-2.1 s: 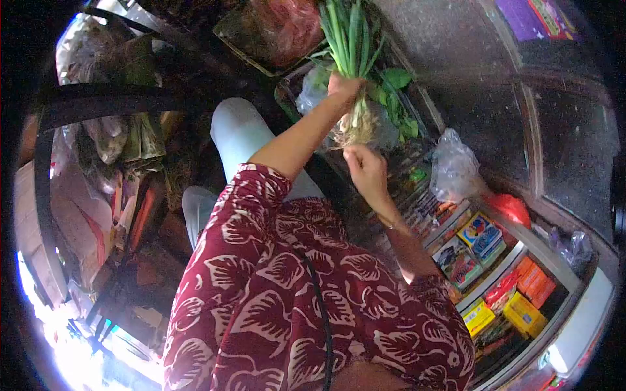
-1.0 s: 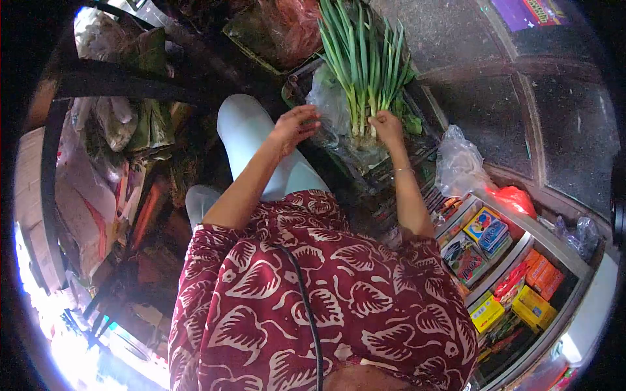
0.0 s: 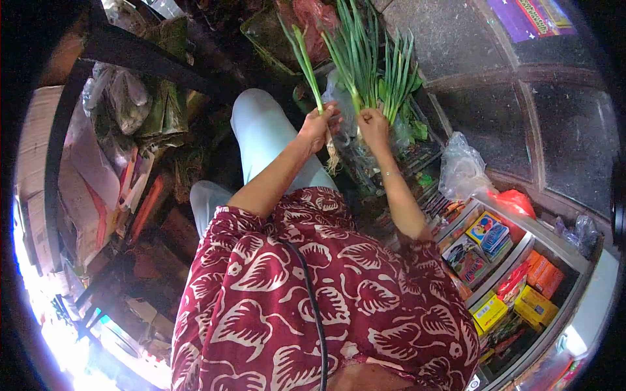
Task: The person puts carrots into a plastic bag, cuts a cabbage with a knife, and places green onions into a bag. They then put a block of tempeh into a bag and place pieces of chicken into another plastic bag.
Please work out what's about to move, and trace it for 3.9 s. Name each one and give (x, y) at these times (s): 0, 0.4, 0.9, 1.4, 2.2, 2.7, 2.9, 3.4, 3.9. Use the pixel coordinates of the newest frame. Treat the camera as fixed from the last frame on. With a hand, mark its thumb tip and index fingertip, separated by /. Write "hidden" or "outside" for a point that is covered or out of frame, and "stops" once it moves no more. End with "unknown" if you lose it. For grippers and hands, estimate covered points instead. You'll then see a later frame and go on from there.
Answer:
bunch of thick green onions: (315, 90) (308, 94) (306, 98) (313, 92) (321, 100) (314, 84) (311, 87) (337, 87) (353, 96)
left hand: (331, 102)/(337, 101) (327, 103)/(329, 108) (328, 105)/(326, 111) (329, 100)/(331, 103) (339, 109)/(336, 111) (328, 100)/(330, 99) (328, 98)/(328, 97) (348, 96)/(348, 99) (357, 107)/(359, 104)
right hand: (358, 117)/(361, 114) (365, 111)/(371, 109) (348, 104)/(353, 100) (334, 135)/(336, 130) (350, 120)/(357, 118) (368, 95)/(374, 93) (390, 89)/(390, 87) (348, 118)/(354, 108) (364, 115)/(366, 115)

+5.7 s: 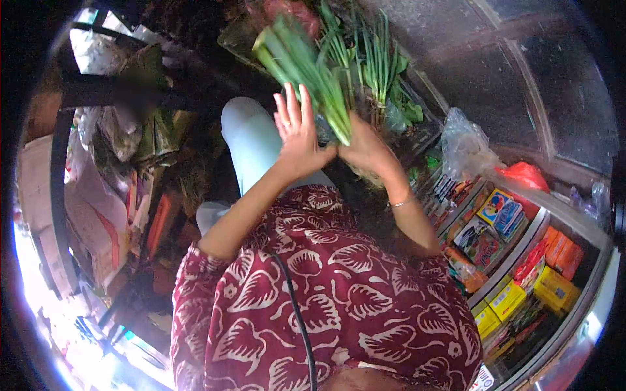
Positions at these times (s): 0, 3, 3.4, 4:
bunch of thick green onions: (325, 96) hidden (179, 348) (246, 229)
bunch of thin green onions: (379, 70) hidden (343, 85) (365, 89)

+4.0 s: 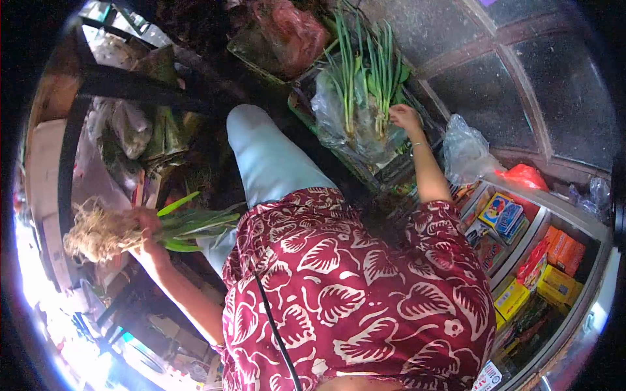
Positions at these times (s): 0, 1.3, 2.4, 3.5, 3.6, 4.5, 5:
bunch of thick green onions: (156, 228) (167, 199) (161, 200) (159, 250) (160, 246) (145, 268) (101, 325)
bunch of thin green onions: (382, 78) (368, 74) (369, 74) (371, 68) (372, 69) (298, 71) hidden
left hand: (145, 220)/(141, 212) (163, 177)/(156, 169) (163, 185)/(162, 174) (139, 237)/(135, 232) (139, 231)/(135, 228) (125, 263)/(128, 250) (95, 345)/(96, 341)
right hand: (390, 107)/(390, 106) (368, 45)/(360, 49) (413, 102)/(401, 95) (381, 94)/(382, 93) (383, 94)/(387, 93) (242, 61)/(239, 59) (56, 245)/(55, 245)

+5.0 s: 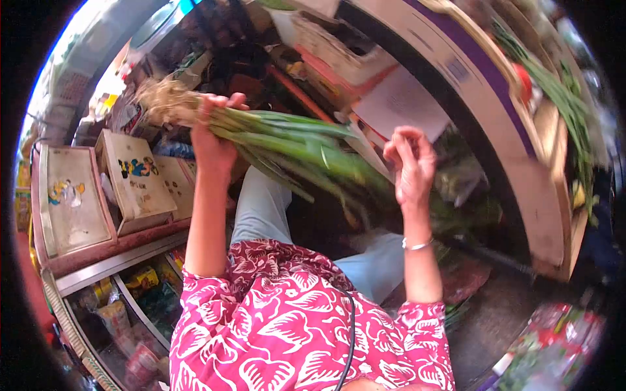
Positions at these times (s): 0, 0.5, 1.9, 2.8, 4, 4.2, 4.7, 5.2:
bunch of thick green onions: (256, 132) (171, 112) (145, 106) (173, 63) outside outside outside outside
left hand: (205, 94)/(214, 100) (129, 84)/(133, 88) (119, 63)/(122, 67) (125, 23)/(141, 12) unknown
right hand: (398, 135)/(396, 131) (343, 21)/(348, 21) (363, 27)/(367, 30) outside unknown

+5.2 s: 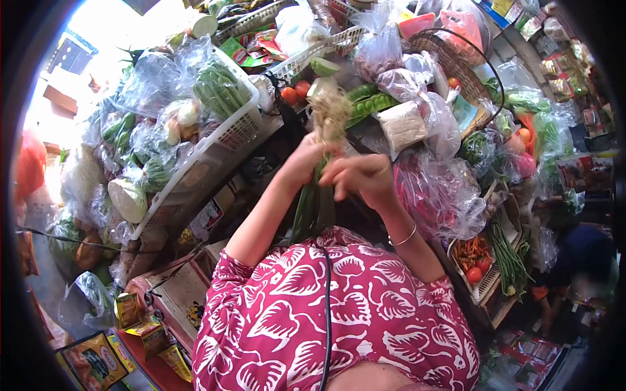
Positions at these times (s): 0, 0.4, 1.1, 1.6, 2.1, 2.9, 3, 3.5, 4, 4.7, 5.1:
bunch of thick green onions: (321, 166) (346, 178) (418, 119) (469, 162) (462, 155) stops
clear plastic bag of red chilies: (437, 194) (437, 194) (437, 194) (437, 194) (437, 194) (426, 193) (427, 195) (437, 204) (420, 185) stops
left hand: (342, 140)/(340, 136) (364, 181)/(368, 141) (393, 59)/(387, 44) (318, 146)/(346, 146) (478, 193)/(473, 149) (424, 171)/(419, 165) (430, 172)/(429, 158) (432, 190)/(431, 183) (421, 196)/(426, 185) (385, 207)/(401, 186) (379, 211)/(397, 187)
right hand: (340, 178)/(328, 172) (362, 154)/(364, 121) (451, 188)/(471, 127) (470, 127)/(486, 101) (438, 133)/(423, 122) (449, 197)/(447, 187) (471, 191)/(466, 184) (457, 199)/(456, 195) (489, 254)/(487, 252) (492, 263)/(490, 266) (488, 260)/(488, 261)

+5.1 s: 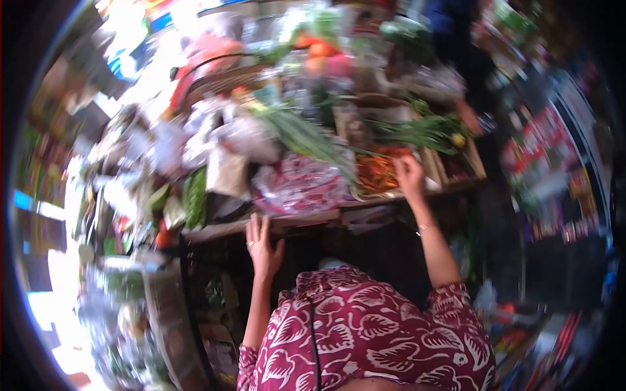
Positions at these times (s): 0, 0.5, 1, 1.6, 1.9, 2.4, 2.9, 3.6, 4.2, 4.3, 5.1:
left hand: (280, 240)/(267, 215) (276, 239)/(260, 217) (277, 235)/(261, 215) (277, 238)/(262, 216) (285, 232)/(263, 211) (289, 232)/(268, 215) (288, 229)/(265, 211) (289, 229)/(264, 209) (286, 235)/(258, 215) (285, 234)/(259, 213) (286, 228)/(262, 208)
right hand: (396, 159)/(399, 159) (311, 154)/(294, 147) (169, 199)/(122, 196) (267, 214)/(261, 216) (262, 209)/(258, 211) (258, 208)/(254, 210) (258, 207)/(254, 210) (257, 206)/(253, 210) (262, 204)/(259, 209) (262, 204)/(259, 209) (257, 206)/(253, 211)

